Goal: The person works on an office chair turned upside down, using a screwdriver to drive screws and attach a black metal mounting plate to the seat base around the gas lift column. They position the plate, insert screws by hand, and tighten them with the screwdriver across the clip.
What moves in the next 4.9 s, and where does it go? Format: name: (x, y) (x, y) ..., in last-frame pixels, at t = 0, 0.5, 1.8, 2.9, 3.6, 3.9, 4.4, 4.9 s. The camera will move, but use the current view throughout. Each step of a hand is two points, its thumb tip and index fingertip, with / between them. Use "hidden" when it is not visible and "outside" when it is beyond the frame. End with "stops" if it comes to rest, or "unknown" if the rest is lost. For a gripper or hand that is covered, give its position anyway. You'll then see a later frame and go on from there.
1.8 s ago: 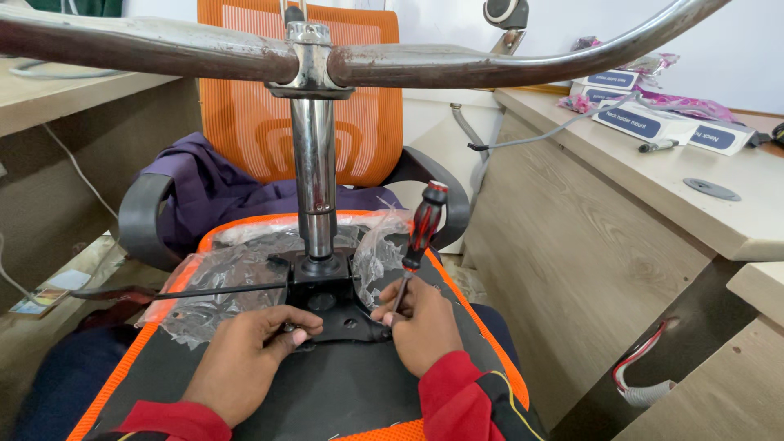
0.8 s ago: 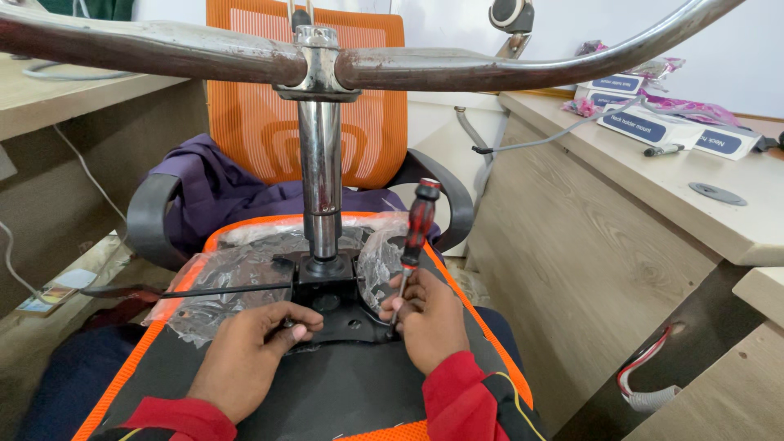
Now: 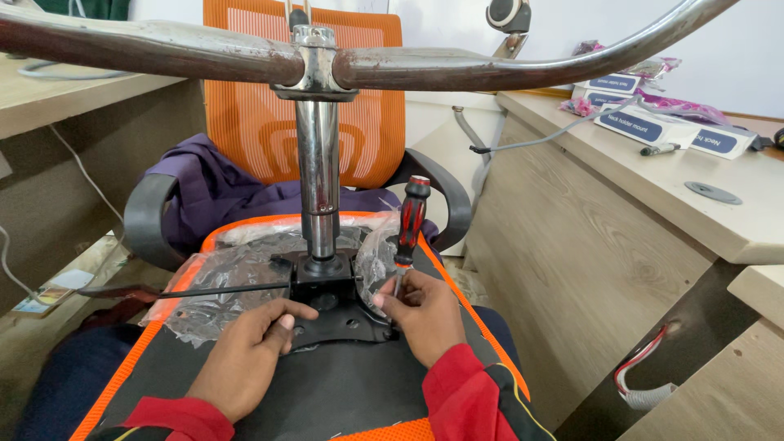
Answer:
left hand: (292, 314)/(308, 315) (297, 311)/(298, 339) (300, 312)/(305, 337) (299, 312)/(306, 338) (294, 313)/(305, 338) (298, 311)/(305, 339) (294, 315)/(306, 338) (270, 299)/(280, 312)
right hand: (381, 300)/(387, 297) (382, 296)/(384, 293) (387, 290)/(386, 285) (382, 297)/(389, 290) (399, 285)/(392, 275) (387, 292)/(388, 279) (392, 290)/(385, 279) (392, 296)/(390, 286)

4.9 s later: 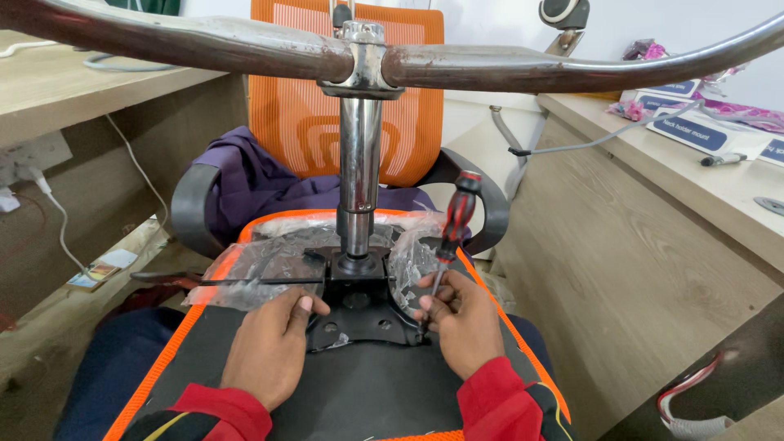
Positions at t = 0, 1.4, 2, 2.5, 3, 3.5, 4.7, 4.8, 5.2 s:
red and black screwdriver: (448, 245) (441, 254) (433, 248) (447, 244) (445, 244) (434, 247) (465, 242) (477, 246) (399, 248)
small black screw: (419, 337) (417, 336) (422, 337) (420, 336) (423, 337) (422, 339) (423, 338) (424, 334) (344, 336)
left hand: (307, 297)/(315, 310) (320, 305)/(336, 316) (316, 301)/(332, 311) (315, 299)/(333, 311) (318, 303)/(335, 317) (319, 304)/(335, 320) (318, 307)/(334, 320) (319, 307)/(335, 320) (339, 347)/(347, 317)
right hand: (426, 303)/(425, 292) (412, 312)/(417, 296) (413, 306)/(419, 302) (421, 296)/(422, 290) (421, 295)/(424, 282) (424, 303)/(419, 287) (440, 300)/(436, 285) (445, 298)/(443, 284) (362, 298)/(363, 287)

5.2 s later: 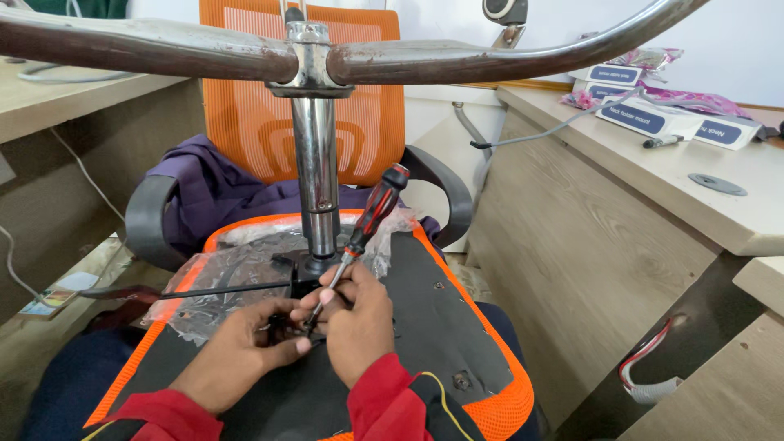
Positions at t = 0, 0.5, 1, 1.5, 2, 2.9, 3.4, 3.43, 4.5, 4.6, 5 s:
red and black screwdriver: (358, 241) (376, 237) (415, 253) (425, 248) (340, 244) (256, 254) stops
left hand: (305, 344)/(312, 314) (286, 324)/(302, 320) (247, 333)/(247, 325) (266, 341)/(252, 336) (266, 343)/(248, 345) (257, 338)/(246, 338) (257, 339)/(244, 341) (257, 339)/(244, 340) (255, 336)/(247, 333) stops
right hand: (324, 293)/(324, 283) (338, 286)/(340, 274) (386, 299)/(382, 292) (396, 298)/(397, 292) (306, 288)/(303, 278) (247, 319)/(259, 311) (245, 322)/(258, 311) (245, 322)/(257, 310) (248, 320)/(254, 311) (248, 320)/(256, 312) (246, 320)/(263, 317)

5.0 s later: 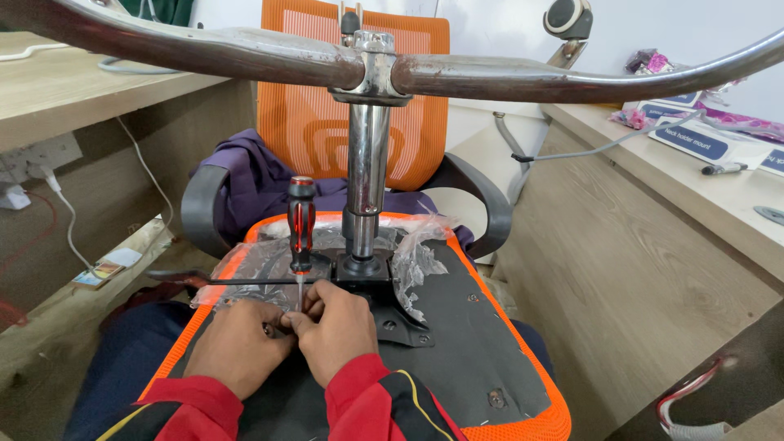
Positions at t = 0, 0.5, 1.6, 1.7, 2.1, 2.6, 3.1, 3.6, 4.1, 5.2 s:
red and black screwdriver: (300, 254) (307, 251) (289, 256) (283, 255) (280, 258) (279, 252) (294, 253) (309, 250) (299, 255) (298, 256)
left hand: (295, 333)/(284, 328) (307, 339)/(289, 345) (309, 341)/(288, 343) (307, 341)/(286, 342) (307, 340)/(284, 345) (296, 333)/(280, 333) stops
right hand: (291, 316)/(306, 314) (276, 226)/(309, 206) (275, 178)/(263, 203) (276, 182)/(267, 189) (254, 201)/(265, 188) (275, 256)/(276, 246) (286, 294)/(293, 288) (286, 305)/(301, 291) (286, 308)/(300, 302) (286, 312)/(303, 306)

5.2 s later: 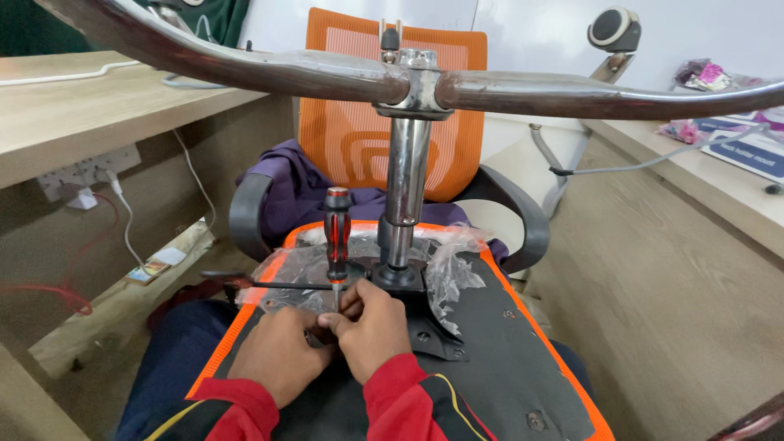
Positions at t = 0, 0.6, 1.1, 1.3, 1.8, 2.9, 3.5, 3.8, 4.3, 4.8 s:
red and black screwdriver: (337, 263) (335, 262) (339, 262) (336, 261) (345, 260) (352, 261) (349, 263) (340, 269) (352, 266) (359, 260)
right hand: (324, 317)/(340, 312) (324, 318)/(345, 312) (327, 317)/(342, 313) (329, 317)/(335, 312) (331, 315)/(335, 310) (339, 315)/(337, 302) (340, 306)/(334, 302) (332, 318)/(343, 297) (327, 313)/(342, 302) (343, 306)/(339, 297)

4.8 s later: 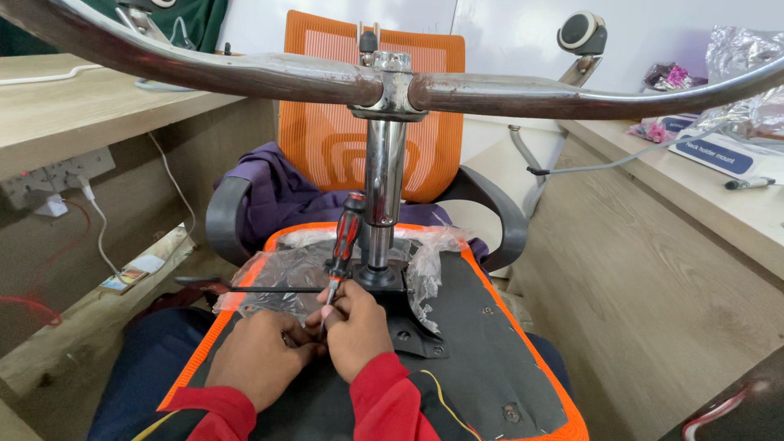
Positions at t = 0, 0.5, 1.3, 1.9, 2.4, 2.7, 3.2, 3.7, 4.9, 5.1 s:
red and black screwdriver: (339, 262) (322, 265) (316, 264) (313, 263) (315, 262) (323, 262) (317, 265) stops
left hand: (316, 349)/(303, 350) (319, 337)/(304, 321) (324, 341)/(303, 330) (313, 343)/(303, 344) (315, 347)/(304, 348) (318, 345)/(305, 351) (313, 335)/(303, 338) stops
right hand: (323, 309)/(320, 300) (309, 316)/(319, 310) (308, 320)/(321, 310) (311, 317)/(317, 312) (314, 318)/(315, 313) (318, 318)/(314, 314) (302, 319)/(317, 314) stops

